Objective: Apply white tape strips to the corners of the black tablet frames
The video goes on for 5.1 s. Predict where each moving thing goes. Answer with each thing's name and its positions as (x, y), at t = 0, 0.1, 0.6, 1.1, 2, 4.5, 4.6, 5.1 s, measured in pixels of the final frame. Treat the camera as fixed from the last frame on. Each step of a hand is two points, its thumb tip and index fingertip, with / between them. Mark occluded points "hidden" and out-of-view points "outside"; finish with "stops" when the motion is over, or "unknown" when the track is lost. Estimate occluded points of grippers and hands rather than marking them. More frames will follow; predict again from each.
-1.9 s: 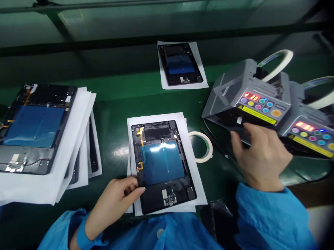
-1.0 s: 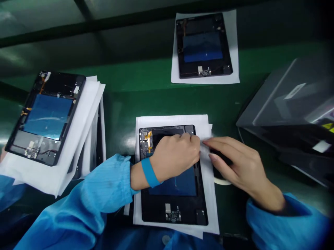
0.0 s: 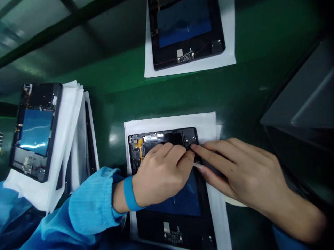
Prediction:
white tape strip: (197, 165) (198, 165) (192, 166) (193, 159) (194, 148) (192, 147) stops
left hand: (190, 158)/(192, 153) (190, 157)/(191, 154) (188, 157)/(187, 158) (183, 162)/(183, 156) (181, 164)/(182, 158) (135, 171)/(134, 156) (141, 170)/(138, 150) (142, 169)/(140, 151)
right hand: (199, 162)/(194, 147) (199, 162)/(195, 148) (195, 165)/(192, 147) (194, 169)/(191, 152) (196, 154)/(194, 146) unknown

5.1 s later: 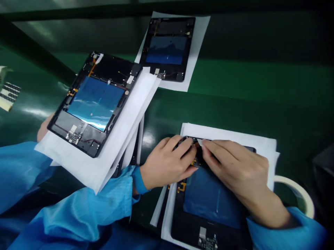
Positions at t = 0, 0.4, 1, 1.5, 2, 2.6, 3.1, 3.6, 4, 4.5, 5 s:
black tablet frame on white sheet: (167, 49) (167, 49) (167, 49) (146, 52) (187, 49) hidden hidden hidden hidden hidden hidden
white tape strip: (200, 142) (193, 142) (190, 145) (190, 145) (190, 145) hidden hidden hidden hidden hidden hidden
white tape strip: hidden hidden hidden hidden hidden hidden outside (312, 196) (201, 144) (199, 145) (197, 142)
left hand: (197, 168)/(194, 150) (196, 166)/(194, 149) (194, 166)/(195, 146) (192, 167)/(191, 149) (191, 167)/(193, 149) (195, 149)/(189, 126) (192, 145)/(192, 130) (195, 165)/(196, 150) (194, 166)/(194, 149) (195, 166)/(196, 150) (193, 162)/(193, 150)
right hand: (206, 149)/(203, 144) (202, 149)/(198, 143) (206, 142)/(199, 137) (139, 88)/(140, 78) (212, 69)/(212, 71) outside outside unknown

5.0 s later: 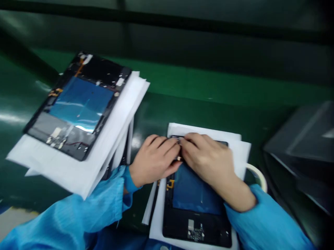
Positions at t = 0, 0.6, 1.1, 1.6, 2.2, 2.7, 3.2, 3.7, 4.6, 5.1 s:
white tape strip: hidden outside (321, 182) (221, 170) (226, 173) hidden hidden hidden hidden (228, 161)
left hand: (178, 158)/(177, 147) (178, 153)/(182, 141) (175, 149)/(182, 142) (222, 173)/(210, 166) (220, 161)/(214, 163) (220, 163)/(213, 161) (218, 158)/(212, 158) (223, 163)/(210, 161) (219, 169)/(217, 162) (217, 169)/(212, 163)
right hand: (183, 144)/(182, 142) (324, 189)/outside (324, 193)/(322, 188) (230, 172)/(227, 162) (232, 175)/(223, 161) (231, 175)/(222, 159) (230, 176)/(222, 160) (229, 175)/(223, 159) (227, 175)/(223, 159) (232, 165)/(234, 154)

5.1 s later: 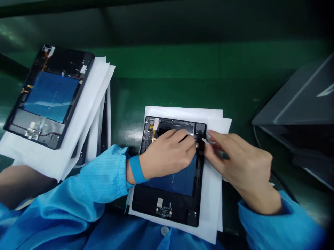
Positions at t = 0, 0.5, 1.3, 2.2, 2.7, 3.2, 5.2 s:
black tablet frame on white sheet: (171, 172) (171, 172) (171, 172) (169, 174) (170, 180) (179, 119) (51, 113)
white tape strip: (205, 141) (198, 137) (195, 137) hidden hidden hidden (76, 82)
left hand: (191, 149)/(190, 145) (191, 148)/(190, 146) (191, 149)/(191, 145) (131, 172)/(133, 150) (159, 182)/(155, 175) unknown
right hand: (208, 144)/(208, 133) (204, 141)/(202, 133) (202, 140)/(198, 139) (206, 180)/(204, 165) (201, 189)/(202, 177) (185, 160)/(165, 140) unknown

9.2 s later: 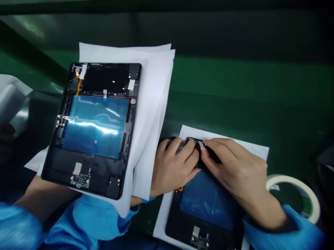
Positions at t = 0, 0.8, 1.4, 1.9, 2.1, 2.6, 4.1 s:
left hand: (198, 167)/(196, 149) (197, 166)/(196, 151) (197, 167)/(196, 152) (197, 165)/(195, 151) (197, 165)/(196, 150) (196, 167)/(195, 147) (203, 159)/(204, 139)
right hand: (204, 149)/(204, 144) (206, 151)/(204, 146) (202, 149)/(204, 144) (201, 149)/(201, 144) (201, 150)/(200, 144) (210, 170)/(198, 155) outside

